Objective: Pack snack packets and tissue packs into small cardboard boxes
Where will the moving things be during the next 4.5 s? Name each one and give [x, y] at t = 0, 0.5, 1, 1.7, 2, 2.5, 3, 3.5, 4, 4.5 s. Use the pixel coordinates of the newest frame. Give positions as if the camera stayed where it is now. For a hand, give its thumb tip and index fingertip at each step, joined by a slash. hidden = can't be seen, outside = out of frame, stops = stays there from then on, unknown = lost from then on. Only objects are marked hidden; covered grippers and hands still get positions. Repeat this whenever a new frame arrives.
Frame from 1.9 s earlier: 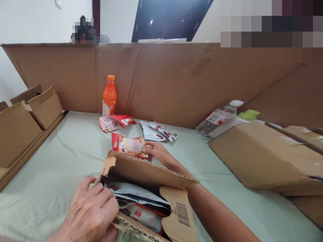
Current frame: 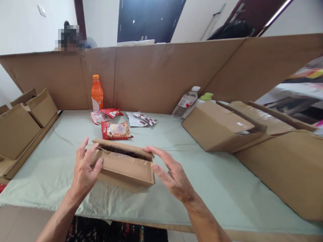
small taped cardboard box with barcode: [124, 165] [125, 157] [128, 157] [290, 182] outside outside [240, 163] stops
small cardboard box with torn flaps: [16, 129] [16, 129] [16, 129] [16, 129] [16, 129] [16, 129] [16, 129] [16, 129] [7, 134] [84, 142]
left hand: [98, 157]/[98, 145] [99, 159]/[100, 148] [102, 162]/[102, 145] [202, 175]/[203, 152] [255, 169]/[262, 150] [244, 156]/[259, 139] [153, 189]/[159, 177] [60, 149]/[62, 142] [2, 127]/[1, 123] [69, 153]/[77, 150]
right hand: [153, 162]/[145, 148] [139, 184]/[138, 156] [134, 179]/[133, 153] [257, 207]/[275, 187] outside [310, 177]/outside [209, 200]/[214, 180] [127, 179]/[123, 169] [127, 178]/[124, 169] [128, 177]/[125, 166]

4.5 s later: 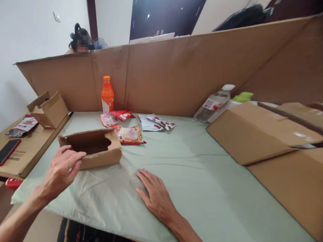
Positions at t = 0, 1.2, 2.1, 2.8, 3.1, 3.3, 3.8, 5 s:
small cardboard box with torn flaps: [92, 149] [110, 168] [113, 165] [118, 165] stops
left hand: [78, 158]/[85, 156] [87, 179]/[77, 158] [97, 179]/[96, 166] [98, 180]/[96, 169] [97, 180]/[95, 168] [97, 180]/[94, 169] [97, 179]/[95, 170] [96, 178]/[95, 172]
right hand: [139, 186]/[136, 174] [140, 191]/[135, 176] [144, 188]/[139, 174] [148, 185]/[142, 179] [148, 182]/[142, 179] [147, 180]/[142, 176] [147, 181]/[142, 178] [145, 176]/[141, 176]

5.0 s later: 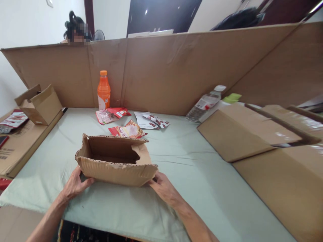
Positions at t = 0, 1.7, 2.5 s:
large red snack packet: [128, 131] [127, 131] [122, 126]
right hand: [140, 174]/[136, 173] [133, 148]/[129, 139] [125, 135]/[121, 127]

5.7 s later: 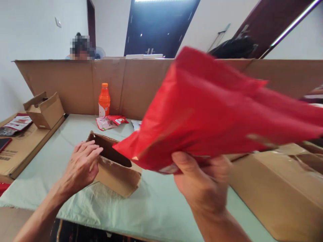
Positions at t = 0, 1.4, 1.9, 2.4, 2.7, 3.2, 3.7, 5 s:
small cardboard box with torn flaps: [114, 167] [121, 164] [122, 165] [122, 165] [123, 169] [122, 172] [121, 176] [120, 172]
large red snack packet: [207, 114] [125, 170] stops
white packet with dark red print: [151, 126] [151, 126] [147, 126] [155, 146] [162, 156] [172, 137] [140, 139] [116, 163]
left hand: [95, 161]/[104, 152] [101, 170]/[109, 171] unknown
right hand: [164, 151]/[165, 155] [158, 133]/[153, 134] [147, 131]/[150, 128] [158, 154]/[159, 155] [172, 161]/[169, 164] [179, 153]/[178, 152] [153, 148]/[151, 148] [126, 162]/[123, 166]

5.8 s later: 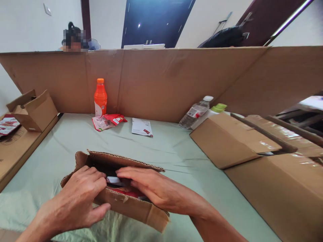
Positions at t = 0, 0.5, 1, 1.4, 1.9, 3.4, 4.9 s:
small cardboard box with torn flaps: [119, 192] [119, 183] [116, 186] [119, 190] [117, 200] [120, 205] [120, 206]
white packet with dark red print: [114, 180] [121, 184] stops
white packet with dark red print: [142, 128] [142, 128] [141, 129] [137, 149] [150, 165] [157, 171] outside
left hand: [103, 203]/[103, 196] [103, 198]/[106, 188] [102, 202]/[103, 190] [101, 201]/[103, 198] [99, 211]/[100, 204] [98, 220]/[98, 208] [105, 219]/[101, 211]
right hand: [131, 183]/[113, 180] [152, 133]/[150, 129] [145, 136]/[145, 133] [150, 158]/[145, 160] [169, 175]/[164, 175] [160, 170]/[158, 168] [202, 232]/[194, 224]

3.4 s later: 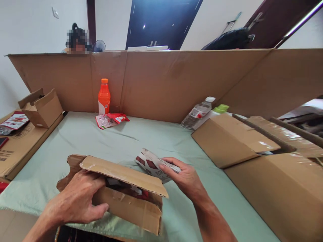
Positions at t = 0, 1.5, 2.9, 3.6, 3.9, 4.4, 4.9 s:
small cardboard box with torn flaps: [120, 194] [120, 193] [119, 185] [121, 180] [120, 179] [120, 174] [120, 171]
white packet with dark red print: [155, 165] [218, 216] [114, 173] [119, 170] [122, 169] [113, 162] [113, 162]
left hand: [100, 205]/[101, 195] [106, 204]/[103, 197] [107, 197]/[106, 193] [108, 194]/[108, 187] [107, 192]/[109, 184] [108, 185]/[111, 185] [101, 174]/[105, 170]
right hand: [159, 164]/[157, 164] [188, 207]/[182, 200] [121, 177]/[122, 181] [131, 167]/[122, 169] [144, 170]/[135, 170] [139, 163]/[132, 166] [140, 159]/[135, 161]

